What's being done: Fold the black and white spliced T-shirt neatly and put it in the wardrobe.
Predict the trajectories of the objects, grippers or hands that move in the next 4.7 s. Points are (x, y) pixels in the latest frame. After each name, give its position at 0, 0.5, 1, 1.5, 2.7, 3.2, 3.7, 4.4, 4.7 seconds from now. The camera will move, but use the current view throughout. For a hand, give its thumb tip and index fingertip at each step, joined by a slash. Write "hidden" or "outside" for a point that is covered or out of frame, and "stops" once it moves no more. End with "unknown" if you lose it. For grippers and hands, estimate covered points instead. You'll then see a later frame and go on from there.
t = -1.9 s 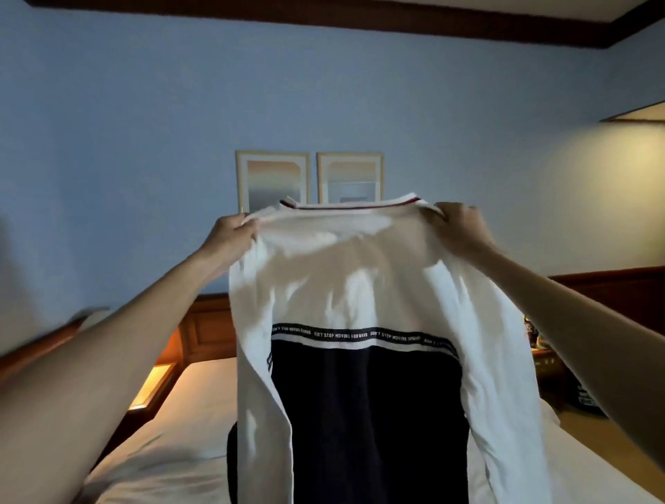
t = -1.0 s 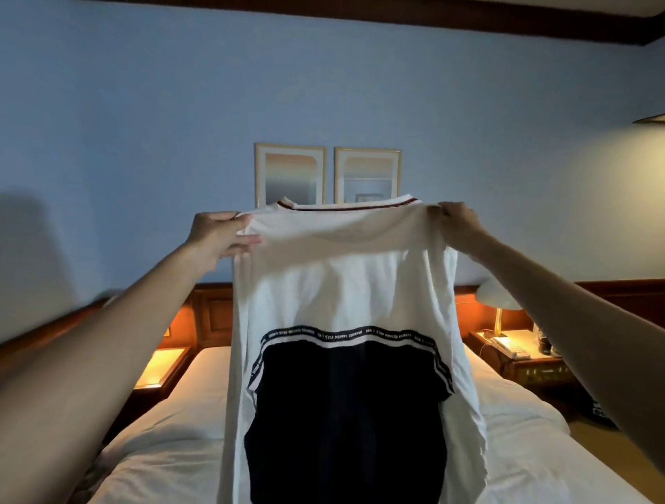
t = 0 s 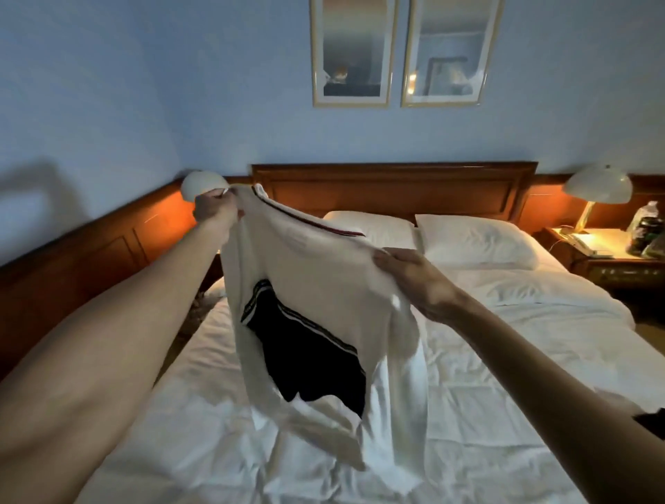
black and white long-sleeved T-shirt: (310, 338) (352, 335) (442, 454) (456, 462) (431, 440) (424, 443) (418, 440) (427, 443) (421, 432)
left hand: (235, 192)/(238, 197) (399, 179)/(400, 189) (480, 369)/(480, 373) (500, 372)/(498, 376) outside/(429, 497) outside/(351, 472) (359, 503)/(356, 493) (352, 399)/(353, 383) (347, 411)/(352, 386)
right hand: (368, 255)/(368, 276) (460, 295)/(444, 298) (539, 482)/(536, 493) (560, 477)/(559, 490) outside/(485, 483) outside/(410, 485) (410, 503)/(405, 492) (402, 375)/(402, 359) (403, 355)/(405, 355)

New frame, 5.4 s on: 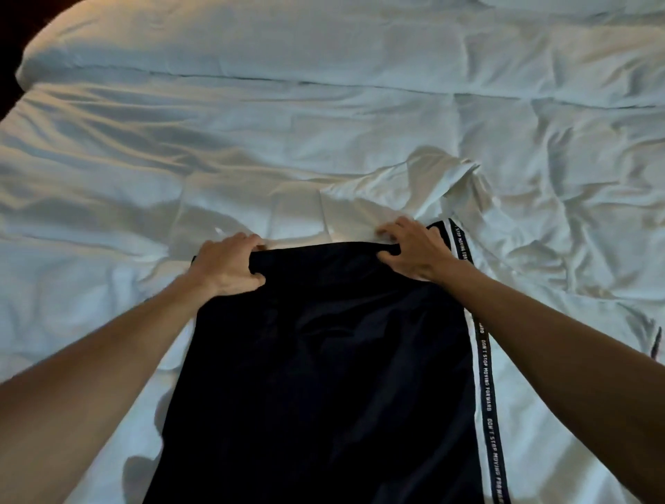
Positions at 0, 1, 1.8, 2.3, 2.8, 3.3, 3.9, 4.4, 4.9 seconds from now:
black and white long-sleeved T-shirt: (421, 358) (382, 343) (399, 393) (397, 416) (412, 426) (430, 431) (432, 414) (433, 422) (435, 433)
left hand: (260, 277)/(263, 247) (336, 337)/(328, 297) (180, 484)/(140, 471) outside outside outside outside outside outside
right hand: (379, 255)/(378, 235) (380, 356)/(391, 319) (372, 485)/(396, 435) outside/(393, 459) outside outside outside outside outside

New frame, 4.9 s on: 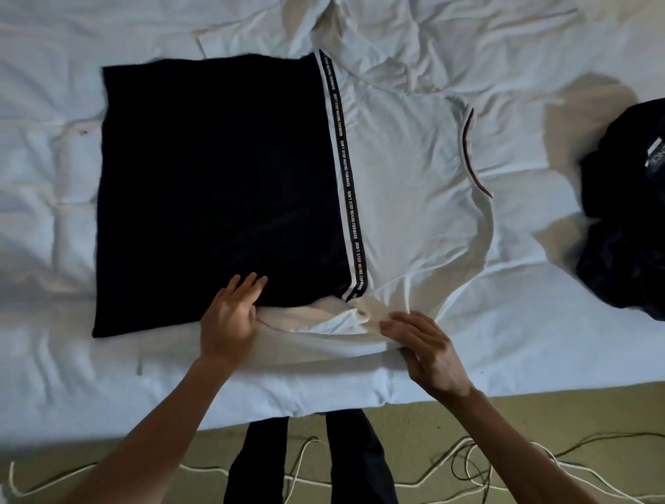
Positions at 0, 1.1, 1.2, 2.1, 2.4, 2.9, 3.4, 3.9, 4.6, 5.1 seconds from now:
black and white long-sleeved T-shirt: (296, 187) (298, 155) (302, 151) (298, 158) (284, 148) (289, 165) (272, 162) (276, 161) (269, 162) (281, 166)
left hand: (243, 308)/(261, 279) (272, 210)/(270, 190) (325, 207)/(331, 188) (292, 301)/(289, 261) (249, 140)/(256, 148) (211, 272)/(198, 237) (93, 219)/(97, 210) (100, 230)/(105, 240) (73, 224)/(83, 229) (271, 209)/(273, 201)
right hand: (399, 332)/(384, 326) (403, 197)/(420, 172) (421, 209)/(437, 191) (355, 222)/(345, 219) (342, 221)/(340, 205) (287, 221)/(284, 195) (285, 201)/(278, 198) (278, 195)/(279, 186) (261, 246)/(245, 226) (376, 182)/(387, 148)

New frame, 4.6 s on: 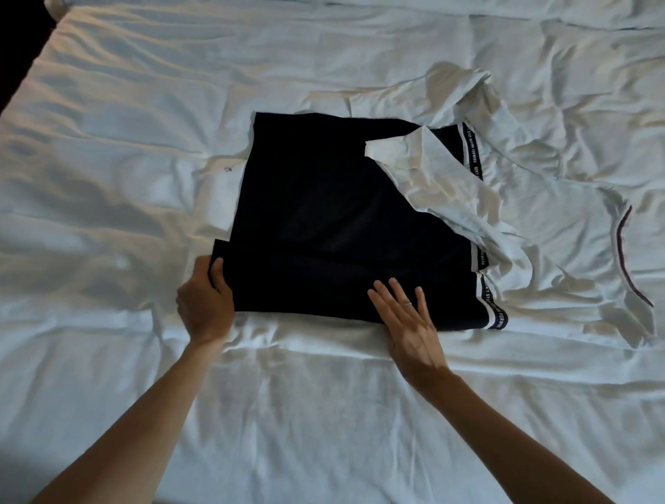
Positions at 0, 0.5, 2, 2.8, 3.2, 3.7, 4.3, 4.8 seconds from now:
black and white long-sleeved T-shirt: (424, 231) (425, 233) (443, 235) (434, 232) (436, 233) (427, 238) (417, 235) (422, 233)
left hand: (214, 262)/(217, 266) (418, 280)/(413, 269) (458, 278)/(438, 277) (466, 268)/(438, 270) (436, 267)/(420, 268) (350, 272)/(332, 271) (267, 258)/(248, 264) (415, 304)/(414, 285)
right hand: (393, 316)/(377, 290) (524, 266)/(539, 232) (543, 310)/(544, 282) (498, 321)/(508, 286) (503, 310)/(514, 280) (376, 328)/(384, 290) (376, 329)/(383, 291) (473, 305)/(473, 274)

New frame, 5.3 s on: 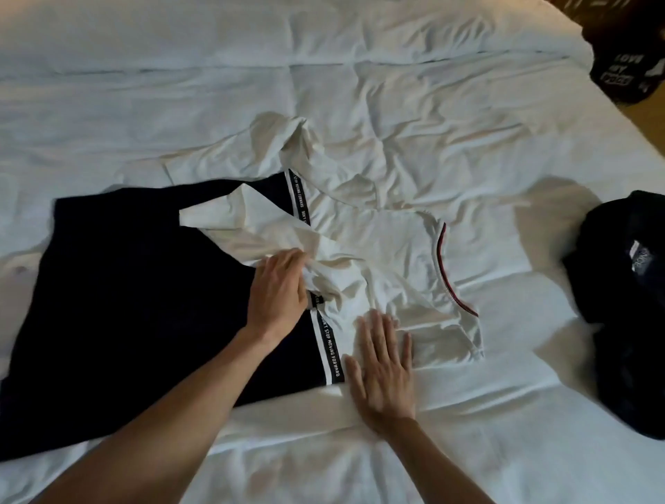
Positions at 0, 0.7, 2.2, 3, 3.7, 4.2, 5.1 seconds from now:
black and white long-sleeved T-shirt: (249, 286) (267, 289) (258, 296) (242, 294) (239, 295) (248, 293) (256, 287)
left hand: (295, 279)/(305, 260) (298, 227)/(298, 223) (163, 295)/(168, 290) (249, 355)/(290, 363) (64, 314)/(86, 301) (57, 393)/(48, 377) (124, 337)/(113, 310)
right hand: (352, 354)/(367, 319) (351, 356)/(364, 320) (377, 324)/(372, 325) (311, 312)/(292, 310) (321, 302)/(302, 294) (290, 352)/(294, 342) (282, 343)/(285, 308)

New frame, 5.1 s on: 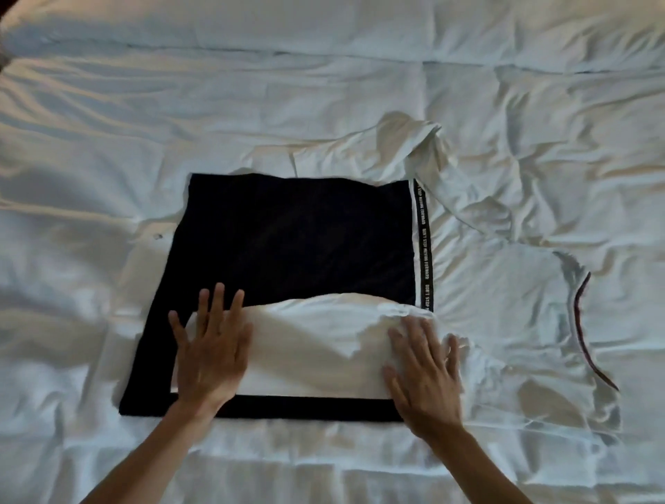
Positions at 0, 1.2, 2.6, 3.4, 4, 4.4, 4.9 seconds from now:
black and white long-sleeved T-shirt: (372, 301) (374, 315) (357, 328) (359, 329) (380, 326) (389, 328) (383, 328)
left hand: (246, 325)/(235, 295) (341, 278)/(344, 271) (165, 307)/(180, 283) (250, 285)/(233, 261) (388, 326)/(384, 294) (391, 325)/(384, 293) (377, 226)/(378, 246)
right hand: (391, 366)/(395, 328) (541, 302)/(527, 290) (347, 327)/(356, 296) (345, 326)/(351, 291) (493, 274)/(488, 267) (455, 349)/(468, 312) (422, 361)/(439, 319)

